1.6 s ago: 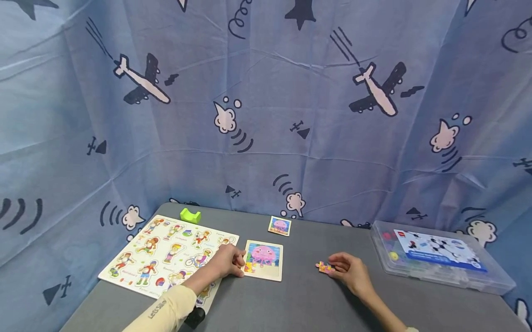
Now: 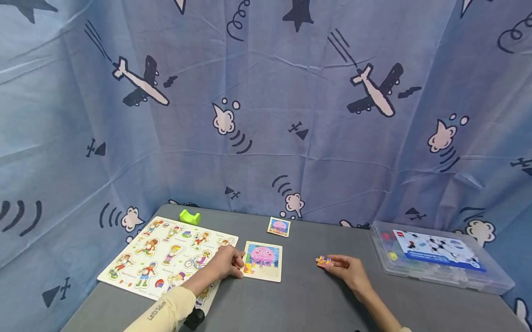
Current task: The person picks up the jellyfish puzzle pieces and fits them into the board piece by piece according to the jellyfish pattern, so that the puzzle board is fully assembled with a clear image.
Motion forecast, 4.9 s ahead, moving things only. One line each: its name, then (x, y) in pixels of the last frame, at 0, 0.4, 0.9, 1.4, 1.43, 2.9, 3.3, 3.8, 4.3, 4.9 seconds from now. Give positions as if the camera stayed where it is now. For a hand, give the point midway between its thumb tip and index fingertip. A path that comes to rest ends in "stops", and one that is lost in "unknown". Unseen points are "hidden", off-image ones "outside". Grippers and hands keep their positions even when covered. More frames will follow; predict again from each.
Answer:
orange and pink jigsaw piece: (323, 262) (318, 258) (306, 261) (291, 264) (290, 264) (259, 268) stops
right hand: (336, 261) (332, 258) (320, 260) (303, 262) (302, 262) (271, 267) (271, 268) (272, 263) (278, 259) (317, 257)

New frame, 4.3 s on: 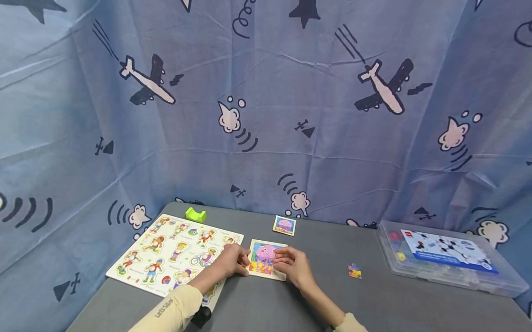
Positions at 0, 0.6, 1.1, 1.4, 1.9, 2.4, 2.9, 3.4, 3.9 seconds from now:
blue and yellow jigsaw piece: (355, 271) (355, 271) (355, 271) (355, 272) (355, 270) (342, 269) (321, 269) (303, 269) (287, 270)
right hand: (283, 258) (323, 256) (350, 261) (365, 265) (366, 271) (354, 269) (334, 270) (316, 270) (300, 269)

